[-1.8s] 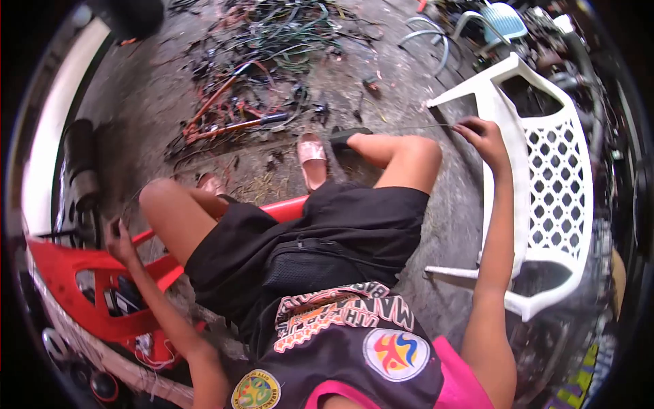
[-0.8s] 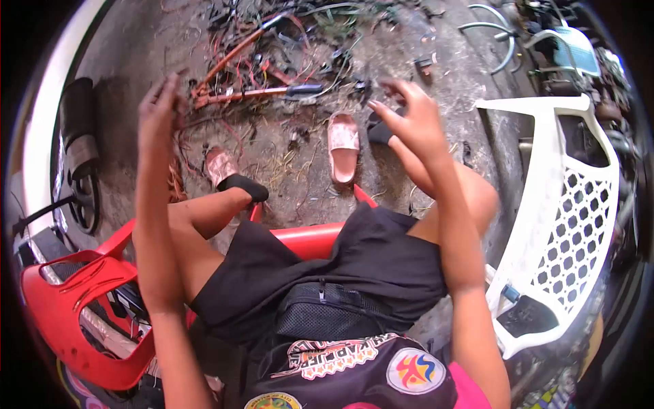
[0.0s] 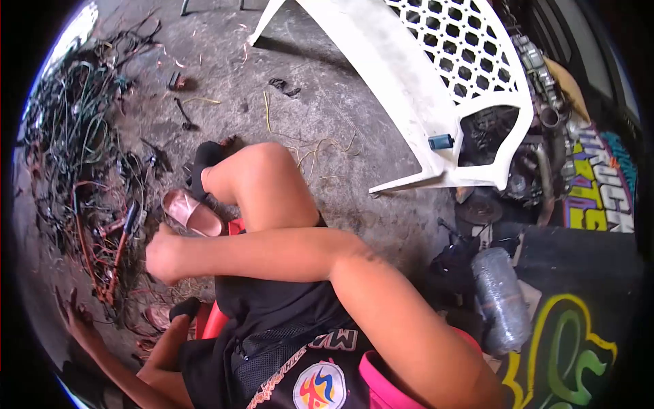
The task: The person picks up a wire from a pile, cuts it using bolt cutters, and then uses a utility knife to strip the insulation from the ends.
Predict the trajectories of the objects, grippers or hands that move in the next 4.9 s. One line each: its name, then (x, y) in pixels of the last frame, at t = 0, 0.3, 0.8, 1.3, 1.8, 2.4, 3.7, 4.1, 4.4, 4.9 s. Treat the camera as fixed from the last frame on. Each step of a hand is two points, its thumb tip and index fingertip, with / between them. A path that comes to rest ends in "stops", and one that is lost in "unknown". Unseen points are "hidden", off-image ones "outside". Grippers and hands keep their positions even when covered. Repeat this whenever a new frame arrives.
red and black utility knife: (110, 230) (110, 230) (110, 230) (110, 230) (110, 230) (112, 226) hidden hidden (174, 200) (188, 233)
left hand: (73, 300)/(67, 288) (85, 309)/(76, 295) (110, 332)/(97, 319) (116, 292)/(107, 274) (63, 287)/(56, 275) (78, 345)/(79, 344) (89, 307)/(77, 295) (101, 327)/(86, 314) (118, 335)/(102, 323) (152, 373)/(133, 359)
right hand: (175, 275)/(171, 265) (163, 170)/(160, 149) (269, 250)/(266, 248) (268, 249)/(273, 252) (234, 147)/(228, 153) (114, 240)/(111, 235) (179, 243)/(167, 220) (188, 342)/(175, 305) (179, 235)/(159, 239) (223, 282)/(205, 289)

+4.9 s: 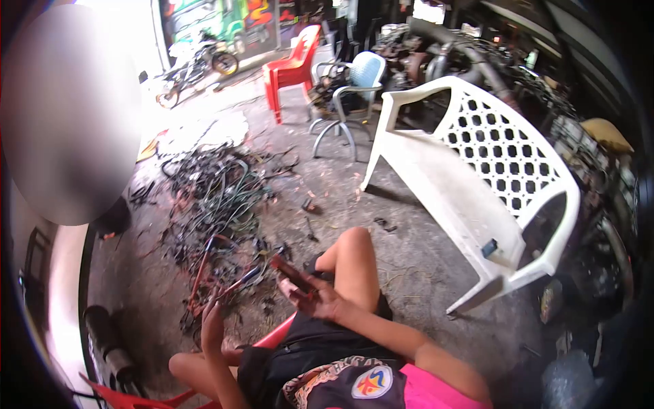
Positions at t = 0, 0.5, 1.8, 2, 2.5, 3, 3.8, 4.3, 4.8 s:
thin green insulated wire: hidden hidden hidden (217, 239) (222, 234) (210, 247) (194, 248) (190, 251) (181, 254)
red and black utility knife: (293, 275) (277, 296) (232, 225) (234, 225) (232, 236) (220, 234) (209, 245) (205, 249) (204, 250)
left hand: (223, 305)/(222, 289) (231, 310)/(231, 294) (206, 241)/(211, 234) (214, 241)/(217, 238) (224, 235)/(225, 228) (212, 241)/(213, 242) (197, 244)/(197, 247) (194, 244)/(193, 249) (188, 246)/(188, 250)
right hand: (304, 270)/(292, 275) (297, 291)/(283, 300) (234, 230)/(232, 222) (235, 228)/(231, 221) (241, 243)/(232, 232) (231, 241)/(221, 228) (222, 252)/(211, 238) (220, 254)/(207, 240) (222, 257)/(210, 247)

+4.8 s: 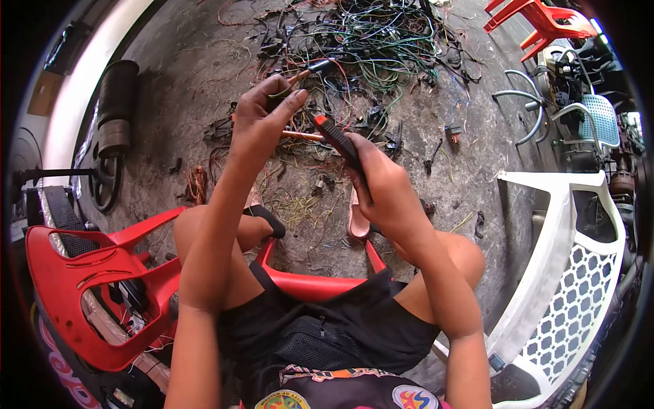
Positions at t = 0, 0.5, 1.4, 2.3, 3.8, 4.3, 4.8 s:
thin green insulated wire: (278, 95) (257, 99) (229, 84) (308, 123) (304, 86) (299, 81) (296, 87)
red and black utility knife: (339, 143) (313, 147) (316, 158) (380, 139) (350, 157) (347, 163) (342, 158)
left hand: (305, 91)/(298, 97) (278, 94)/(272, 96) (235, 82)/(244, 74) (311, 137)/(319, 87) (301, 94)/(313, 80) (290, 90)/(300, 77) (290, 92)/(298, 81)
right hand: (355, 168)/(351, 133) (344, 173)/(332, 133) (358, 177)/(339, 149) (383, 133)/(375, 133) (345, 159)/(347, 120) (344, 160)/(337, 133) (343, 159)/(334, 125)

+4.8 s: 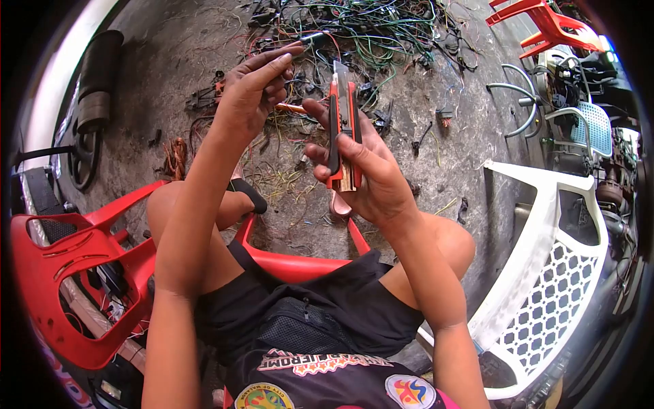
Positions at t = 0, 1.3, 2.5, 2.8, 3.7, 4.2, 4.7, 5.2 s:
thin green insulated wire: (294, 51) (301, 67) (322, 105) (316, 113) (307, 161) (300, 171) stops
red and black utility knife: (343, 131) (343, 120) (384, 124) (382, 123) (350, 115) (347, 119) (346, 106) (342, 105)
left hand: (287, 56)/(296, 45) (295, 67)/(301, 60) (329, 105)/(334, 97) (333, 111)/(339, 104) (323, 105)/(335, 92) (319, 112)/(331, 101) (314, 103)/(324, 93) (310, 101)/(317, 94)
right hand: (346, 133)/(335, 94) (341, 134)/(339, 108) (353, 102)/(358, 89) (350, 108)/(352, 103) (346, 117)/(354, 109) (345, 110)/(359, 114) (346, 94)/(357, 101) (339, 89)/(356, 98)

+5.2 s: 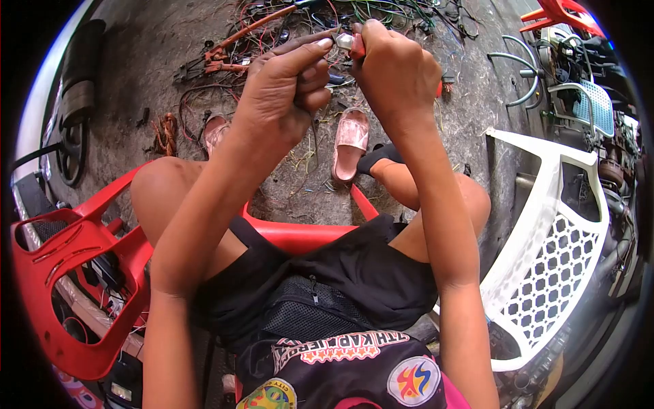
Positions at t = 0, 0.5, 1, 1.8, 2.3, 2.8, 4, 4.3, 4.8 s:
thin green insulated wire: (311, 123) (298, 135) (305, 137) (293, 141) (285, 134) (274, 114) (270, 117) (285, 124) (288, 126)
red and black utility knife: (358, 49) (406, 48) (362, 66) (340, 71) (401, 59) (327, 82) (322, 63) (324, 66) (324, 69)
left hand: (326, 39)/(332, 33) (312, 66)/(320, 56) (312, 63)/(320, 56) (305, 67)/(318, 54) (285, 58)/(294, 48) (262, 41)/(264, 38) (274, 49)/(289, 37) (282, 53)/(294, 49) (284, 63)/(295, 54)
right hand: (355, 31)/(374, 43) (392, 41)/(407, 43) (349, 65)/(357, 49) (336, 58)/(352, 64) (376, 52)/(387, 46) (321, 70)/(315, 54) (315, 74)/(324, 50) (321, 69)/(332, 59) (319, 68)/(328, 63)

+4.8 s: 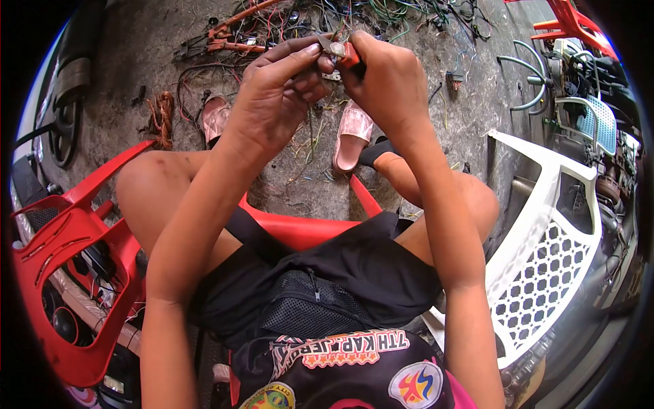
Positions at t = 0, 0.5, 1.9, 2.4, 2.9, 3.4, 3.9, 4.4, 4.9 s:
thin green insulated wire: (310, 118) (313, 126) (305, 135) (285, 134) (276, 135) (284, 132) (287, 150) stops
red and black utility knife: (350, 58) (358, 52) (386, 62) (332, 68) (400, 62) (376, 64) (415, 57) (379, 77) (387, 79)
left hand: (312, 47)/(324, 39) (322, 40)/(318, 42) (327, 58)/(336, 51) (306, 56)/(314, 54) (299, 62)/(312, 54) (320, 65)/(326, 59) (316, 81)/(329, 72) (300, 64)/(323, 58) (303, 67)/(319, 62)
right hand: (345, 56)/(356, 52) (360, 43)/(372, 47) (350, 56)/(357, 40) (323, 65)/(328, 44) (375, 23)/(372, 36) (344, 61)/(339, 58) (391, 29)/(388, 34) (352, 47)/(338, 40) (357, 49)/(353, 47)

